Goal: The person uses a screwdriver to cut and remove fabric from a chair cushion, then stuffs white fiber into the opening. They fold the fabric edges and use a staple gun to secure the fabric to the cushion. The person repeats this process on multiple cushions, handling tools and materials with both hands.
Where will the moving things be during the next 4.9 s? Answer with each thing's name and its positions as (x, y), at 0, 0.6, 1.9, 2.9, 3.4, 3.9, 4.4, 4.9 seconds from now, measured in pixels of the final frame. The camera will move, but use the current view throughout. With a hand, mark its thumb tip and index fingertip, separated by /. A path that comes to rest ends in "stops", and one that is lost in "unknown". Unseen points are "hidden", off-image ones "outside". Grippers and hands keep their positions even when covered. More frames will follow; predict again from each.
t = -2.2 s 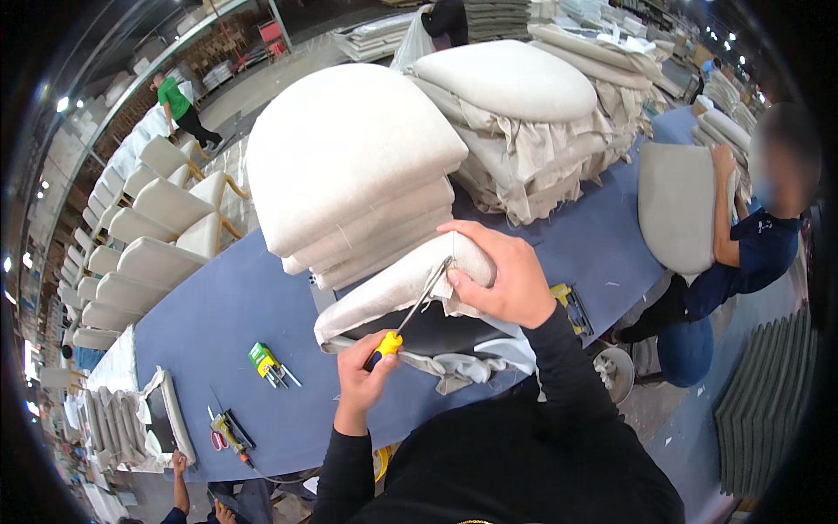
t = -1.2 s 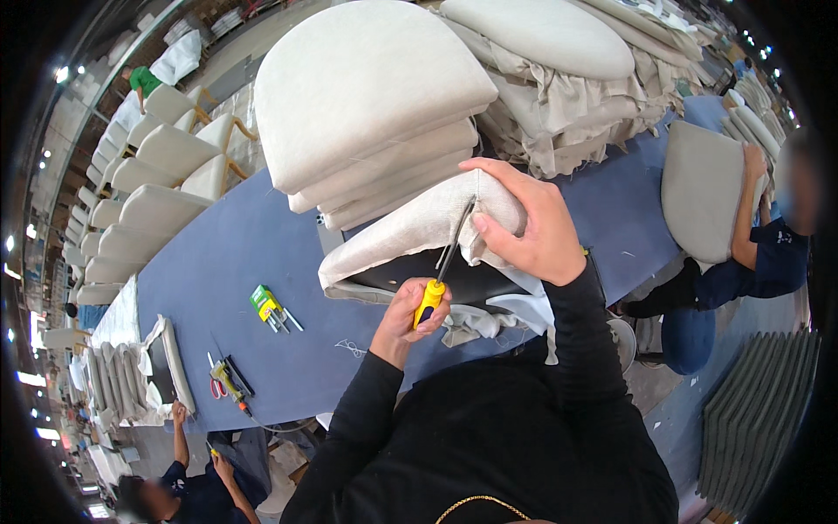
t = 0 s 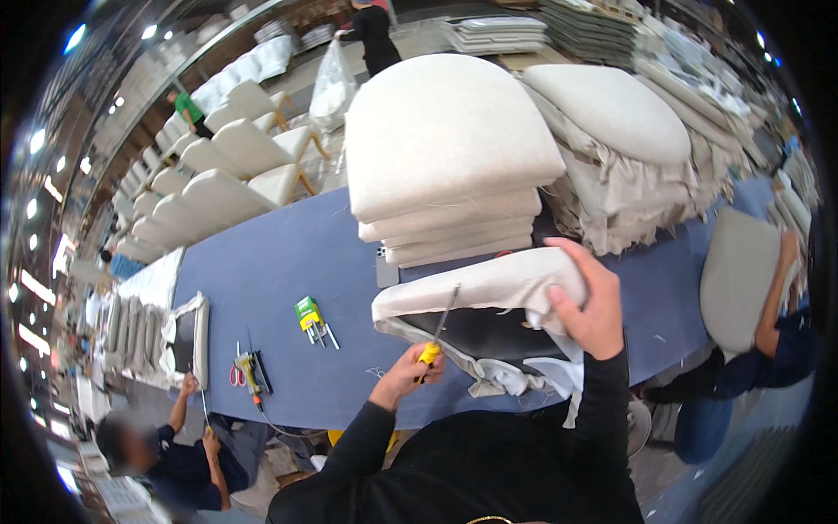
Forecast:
beige fabric-covered chair cushion with black base: (482, 318) (473, 323) (495, 337) (480, 335) (477, 360) (480, 356) (492, 336) (625, 394)
yellow-handled screwdriver: (436, 338) (390, 393) hidden (381, 379) stops
wad of white fiber: hidden hidden (526, 313) (463, 304) (462, 349) (469, 334) (429, 426) (563, 356)
left hand: (434, 362)/(436, 369) (408, 409)/(395, 405) (500, 269)/(506, 262) (480, 299)/(452, 314) (457, 375)/(433, 381) (472, 347)/(477, 328) (455, 434)/(451, 429) (581, 428)/(574, 347)
right hand: (550, 289)/(555, 243) (532, 257)/(546, 205) (569, 281)/(564, 268) (500, 278)/(502, 264) (485, 301)/(485, 286) (494, 291)/(498, 277) (535, 267)/(531, 253) (543, 373)/(550, 319)

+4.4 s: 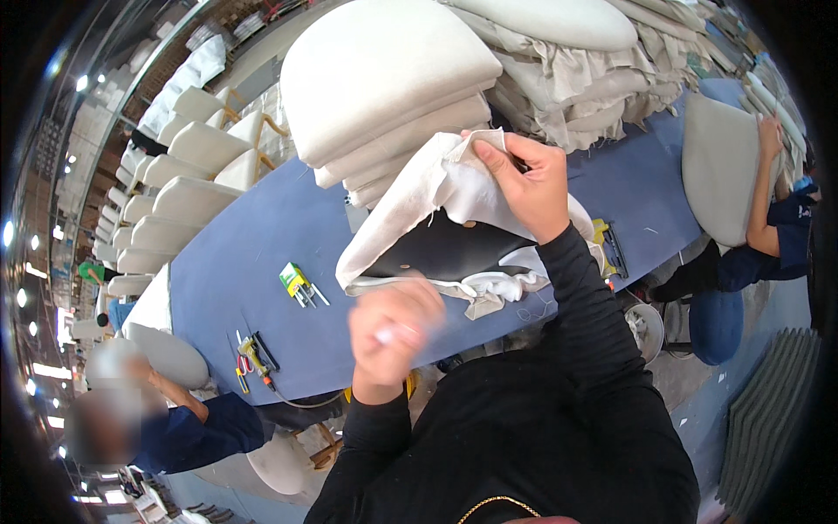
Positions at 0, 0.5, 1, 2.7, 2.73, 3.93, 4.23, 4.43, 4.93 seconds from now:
beige fabric-covered chair cushion with black base: (452, 233) (612, 262) (547, 262) (508, 222) (506, 223) (496, 194) (506, 186) (520, 191) (508, 202)
wad of white fiber: (395, 334) (518, 220) (596, 227) hidden hidden hidden hidden hidden hidden
left hand: (418, 332)/(421, 334) (567, 304)/(527, 207) (502, 260)/(467, 164) (521, 239)/(514, 216) (520, 240)/(515, 218) (521, 139)/(551, 155) (526, 143)/(540, 158) (545, 147)/(555, 162) (530, 171)/(542, 157)
right hand: (476, 150)/(469, 139) (504, 247)/(500, 192) (612, 236)/(598, 222) (578, 227)/(587, 203) (572, 228)/(581, 203) (521, 194)/(519, 155) (535, 186)/(523, 159) (552, 197)/(540, 173) (517, 218)/(525, 169)

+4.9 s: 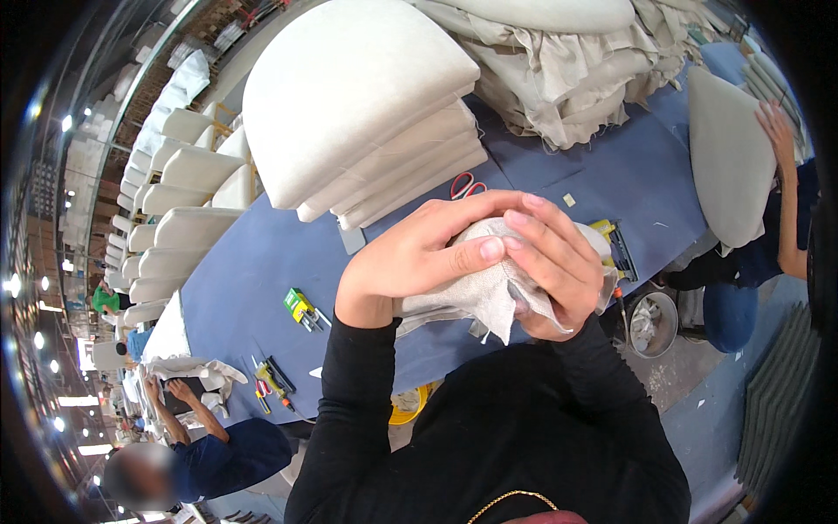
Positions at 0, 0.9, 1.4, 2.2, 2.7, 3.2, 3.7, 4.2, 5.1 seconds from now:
beige fabric-covered chair cushion with black base: (482, 282) (442, 271) (422, 275) (468, 260) (467, 276) (448, 262) (457, 280) (481, 296) (484, 325)
left hand: (506, 249)/(528, 207) (444, 254)/(459, 245) (428, 239)/(439, 243) (479, 304)/(500, 225) (458, 310)/(481, 224) (433, 246)/(422, 218) (457, 267)/(431, 206) (500, 297)/(470, 232) (511, 360)/(479, 285)
right hand: (494, 296)/(502, 240) (463, 294)/(458, 265) (446, 289)/(434, 258) (500, 309)/(495, 289) (485, 318)/(478, 314) (473, 245)/(445, 229) (482, 272)/(461, 260) (498, 372)/(495, 374) (485, 388)/(474, 311)

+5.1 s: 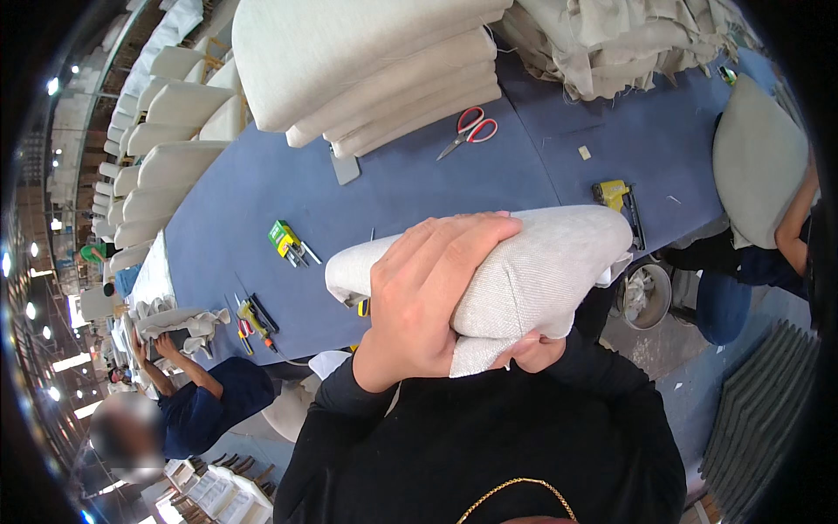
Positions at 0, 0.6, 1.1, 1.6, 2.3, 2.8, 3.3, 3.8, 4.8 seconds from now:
beige fabric-covered chair cushion with black base: (504, 275) (510, 266) (400, 217) (456, 224) (544, 169) (571, 179) (534, 200) (529, 196) (515, 189)
small pale yellow square block: (584, 152) (584, 152) (584, 152) (573, 152) (655, 137) (683, 187) (621, 234) (583, 225) (558, 215)
left hand: (537, 322)/(512, 226) (506, 315)/(464, 209) (229, 274)/(234, 255) (310, 299)/(296, 228) (438, 226)/(393, 134) (548, 210)/(515, 140) (565, 237)/(543, 159) (568, 255)/(543, 170) (559, 242)/(536, 165)
right hand: (494, 347)/(489, 256) (469, 338)/(455, 287) (554, 222)/(553, 219) (570, 157)/(572, 163) (646, 136)/(638, 130) (658, 172)/(650, 182) (599, 234)/(588, 251) (573, 243)/(577, 264) (552, 237)/(584, 262)

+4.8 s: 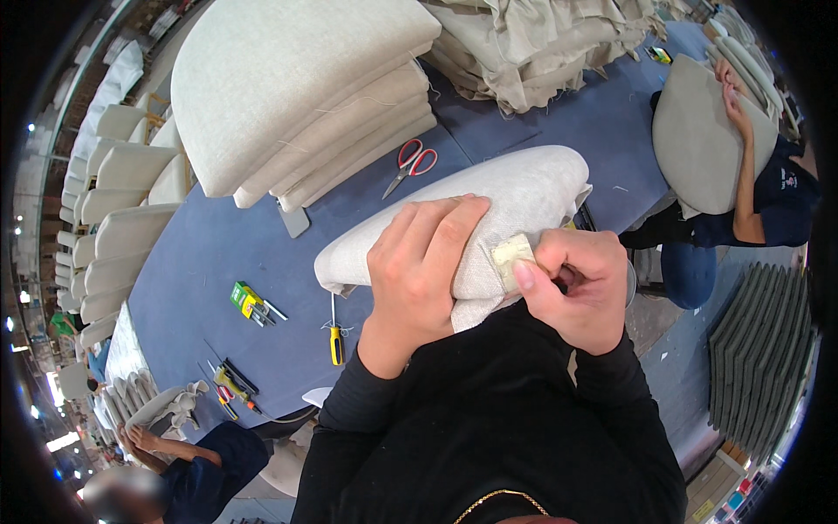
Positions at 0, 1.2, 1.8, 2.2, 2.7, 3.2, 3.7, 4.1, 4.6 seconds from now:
beige fabric-covered chair cushion with black base: (465, 229) (479, 228) (471, 227) (450, 177) (432, 157) (416, 163) (445, 139) (456, 141) (460, 148)
small pale yellow square block: (512, 259) (513, 256) (520, 257) (465, 266) (470, 299) stops
yellow pneumatic staple gun: (572, 220) (572, 220) (572, 220) (572, 220) (566, 211) (559, 208) (498, 182) (491, 194) (496, 204)
left hand: (516, 270)/(482, 202) (519, 268)/(489, 199) (525, 270)/(489, 201) (475, 149)/(434, 104) (399, 88)/(373, 60) (410, 84)/(379, 59) (438, 99)/(413, 60) (420, 111)/(406, 65) (423, 116)/(410, 71)
right hand: (509, 268)/(543, 284) (514, 267)/(546, 283) (519, 267)/(549, 283) (475, 264)/(477, 277) (555, 229)/(565, 203) (563, 198)/(563, 193) (496, 171)/(464, 172) (481, 182)/(451, 181) (483, 190)/(450, 189)

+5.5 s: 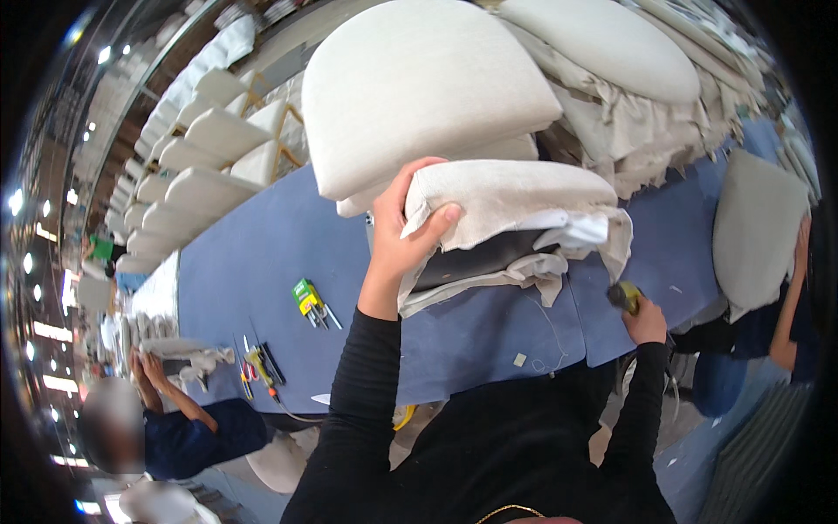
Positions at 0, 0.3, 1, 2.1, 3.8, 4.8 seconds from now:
beige fabric-covered chair cushion with black base: (504, 236) (501, 257) (543, 312) (657, 315) (635, 314) (632, 310)
yellow-handled screwdriver: (386, 354) (386, 354) (386, 354) (386, 342) (607, 350) (628, 339)
yellow pneumatic staple gun: (627, 301) (637, 316) hidden hidden hidden hidden
left hand: (461, 208)/(444, 165) (484, 277)/(455, 210) (386, 277)/(421, 262) (391, 358)/(378, 336) (571, 357)/(589, 329) (605, 352)/(617, 328)
right hand: (625, 313)/(632, 293) (643, 292)/(649, 269) (661, 331)/(673, 305) (715, 310)/(733, 285) (705, 323)/(721, 277) (708, 318)/(719, 276)

